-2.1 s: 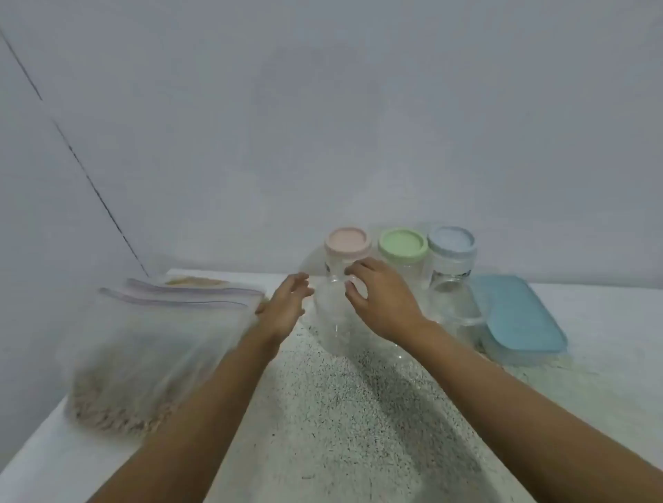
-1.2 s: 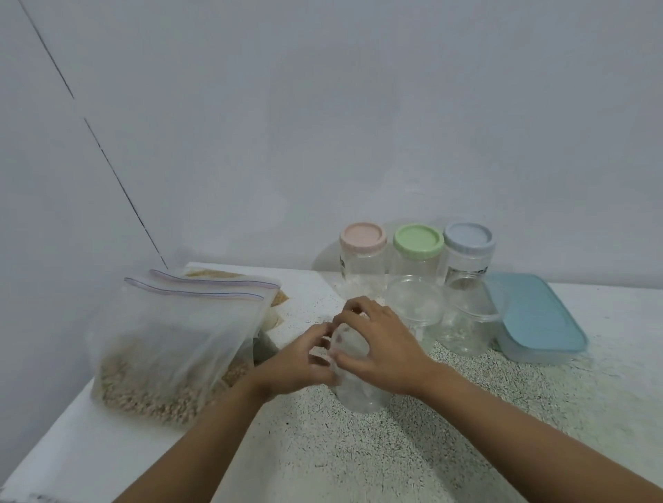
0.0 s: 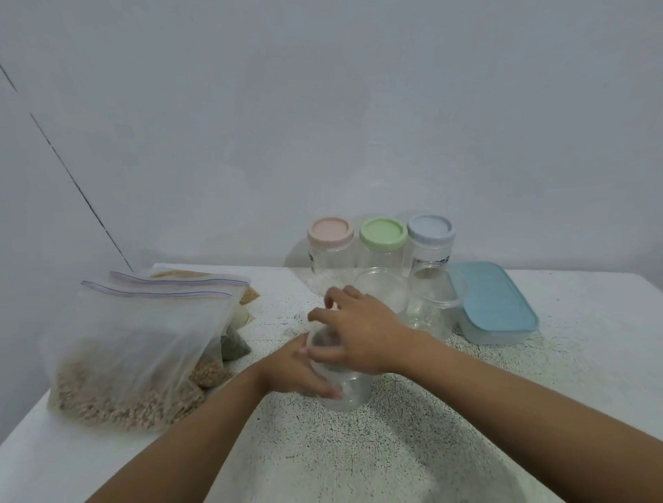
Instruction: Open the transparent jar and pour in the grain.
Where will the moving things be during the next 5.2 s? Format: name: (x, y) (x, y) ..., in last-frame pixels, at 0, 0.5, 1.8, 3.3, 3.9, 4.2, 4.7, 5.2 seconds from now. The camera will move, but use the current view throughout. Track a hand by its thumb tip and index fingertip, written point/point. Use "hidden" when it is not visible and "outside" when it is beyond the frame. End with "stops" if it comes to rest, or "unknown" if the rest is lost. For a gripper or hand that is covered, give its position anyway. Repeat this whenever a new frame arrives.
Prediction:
transparent plastic jar: (343, 375) (341, 374) (378, 370) (380, 363) stops
clear round jar lid: (340, 342) (339, 342) (453, 355) (436, 373) stops
zip bag of pale grain: (137, 360) (137, 360) (137, 360) (137, 360) (136, 358) (113, 357) (177, 352) (238, 332)
left hand: (344, 386)/(352, 343) (349, 387)/(357, 339) (381, 405)/(365, 332) (153, 309)/(156, 311) (158, 297)/(169, 281) (139, 298)/(130, 303) (163, 298)/(149, 310) (245, 269)/(234, 279)
right hand: (302, 348)/(311, 320) (309, 348)/(326, 313) (426, 370)/(451, 348) (218, 297)/(217, 301) (195, 292)/(197, 294) (174, 298)/(178, 301) (239, 279)/(240, 281) (280, 240)/(285, 225)

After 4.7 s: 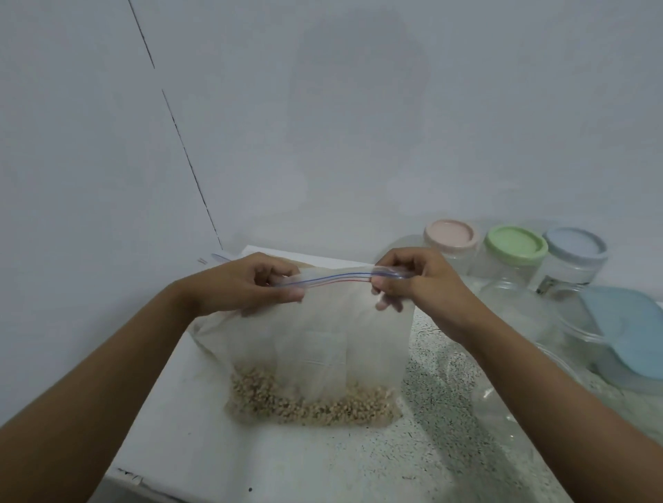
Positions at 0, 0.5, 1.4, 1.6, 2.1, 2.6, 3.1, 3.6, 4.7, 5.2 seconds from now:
zip bag of pale grain: (316, 353) (379, 342) (426, 366) (427, 372) (426, 375) (423, 372) (418, 353) (423, 361) (449, 339) (459, 326)
left hand: (303, 293)/(286, 303) (394, 274)/(379, 283) (427, 288)/(431, 306) (429, 291)/(425, 295) (430, 308)/(426, 309) (413, 301)/(410, 309) (335, 301)/(333, 309) (392, 324)/(385, 326) (396, 245)/(401, 255) (395, 242)/(402, 248)
right hand: (374, 281)/(377, 284) (416, 242)/(423, 227) (435, 282)/(429, 269) (428, 286)/(426, 271) (419, 311)/(434, 308) (421, 313)/(440, 315) (493, 314)/(467, 302) (392, 257)/(429, 272) (464, 207)/(460, 232) (487, 210)/(483, 235)

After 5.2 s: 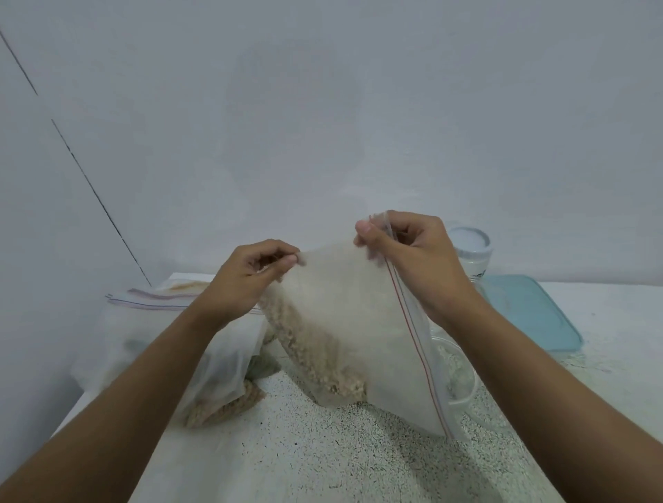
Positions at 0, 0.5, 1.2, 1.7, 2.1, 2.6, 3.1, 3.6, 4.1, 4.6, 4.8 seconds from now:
zip bag of pale grain: (350, 332) (357, 336) (355, 337) (356, 308) (359, 267) (369, 262) (375, 265) (386, 263) (389, 263) stops
left hand: (295, 258)/(303, 263) (275, 290)/(276, 297) (268, 273)/(271, 285) (256, 226)/(263, 239) (258, 168)/(267, 178) (266, 148)/(273, 158) (279, 142)/(286, 154) (294, 137)/(304, 150) (298, 131)/(307, 142) stops
right hand: (360, 223)/(362, 246) (380, 237)/(377, 253) (382, 257)/(382, 260) (391, 224)/(393, 230) (429, 188)/(427, 193) (464, 186)/(457, 189) (482, 201)/(480, 211) (497, 203)/(502, 217) (503, 204)/(507, 216) (512, 204)/(516, 215) (510, 205)/(516, 215)

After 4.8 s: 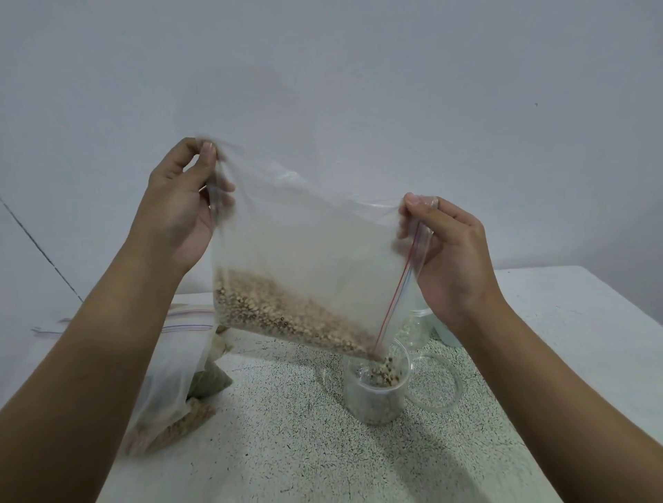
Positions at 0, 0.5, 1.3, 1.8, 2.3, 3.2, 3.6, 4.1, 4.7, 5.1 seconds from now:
zip bag of pale grain: (309, 262) (311, 263) (306, 257) (303, 256) (304, 257) (317, 256) (308, 253) (299, 247) (307, 252) (319, 252)
left hand: (214, 145)/(221, 156) (218, 142)/(223, 155) (209, 133)/(213, 146) (208, 127)/(214, 139) (212, 127)/(214, 136) (226, 124)/(231, 137) (216, 120)/(220, 131) (211, 110)/(215, 122) (218, 119)/(219, 131) (233, 124)/(235, 133)
right hand: (404, 204)/(409, 212) (408, 204)/(412, 210) (406, 194)/(409, 202) (405, 194)/(409, 203) (407, 195)/(414, 203) (419, 196)/(426, 206) (411, 195)/(415, 204) (403, 191)/(409, 196) (411, 195)/(419, 202) (425, 198)/(432, 202)

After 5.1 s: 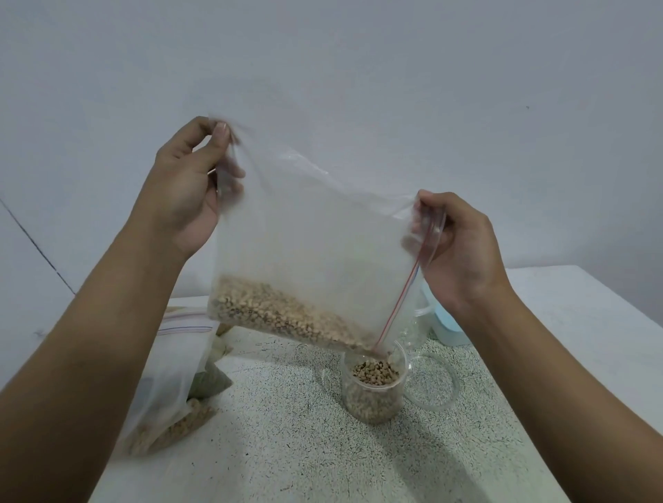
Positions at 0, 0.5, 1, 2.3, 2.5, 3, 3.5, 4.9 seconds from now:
zip bag of pale grain: (314, 251) (312, 245) (296, 244) (310, 241) (304, 240) (292, 244) (300, 246) (301, 233)
left hand: (230, 128)/(231, 137) (230, 122)/(237, 135) (208, 114)/(211, 125) (233, 117)/(239, 129) (223, 117)/(226, 129) (206, 117)/(213, 130) (223, 117)/(228, 129) (231, 104)/(237, 116)
right hand: (416, 198)/(422, 202) (413, 192)/(418, 197) (399, 192)/(406, 197) (417, 196)/(425, 201) (410, 193)/(417, 197) (400, 197)/(408, 203) (415, 204)/(422, 208) (413, 192)/(420, 196)

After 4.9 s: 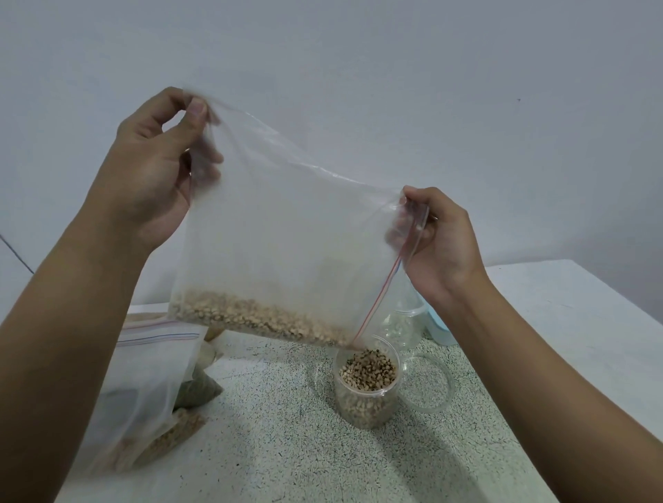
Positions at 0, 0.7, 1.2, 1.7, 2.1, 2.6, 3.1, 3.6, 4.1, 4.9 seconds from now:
zip bag of pale grain: (285, 239) (273, 243) (269, 240) (285, 233) (299, 239) (292, 249) (277, 244) (283, 240) (295, 240) (309, 241)
left hand: (206, 105)/(211, 118) (187, 100)/(195, 117) (184, 94)/(192, 112) (205, 95)/(211, 111) (222, 101)/(229, 117) (216, 105)/(224, 121) (201, 94)/(207, 114) (209, 94)/(215, 111) (227, 94)/(235, 111) (245, 92)/(252, 113)
right hand: (400, 193)/(407, 197) (392, 201)/(401, 202) (390, 194)/(399, 196) (404, 191)/(411, 195) (419, 199)/(430, 200) (415, 209)/(431, 212) (401, 202)/(412, 205) (406, 198)/(415, 200) (417, 197)/(426, 199) (433, 203)/(446, 206)

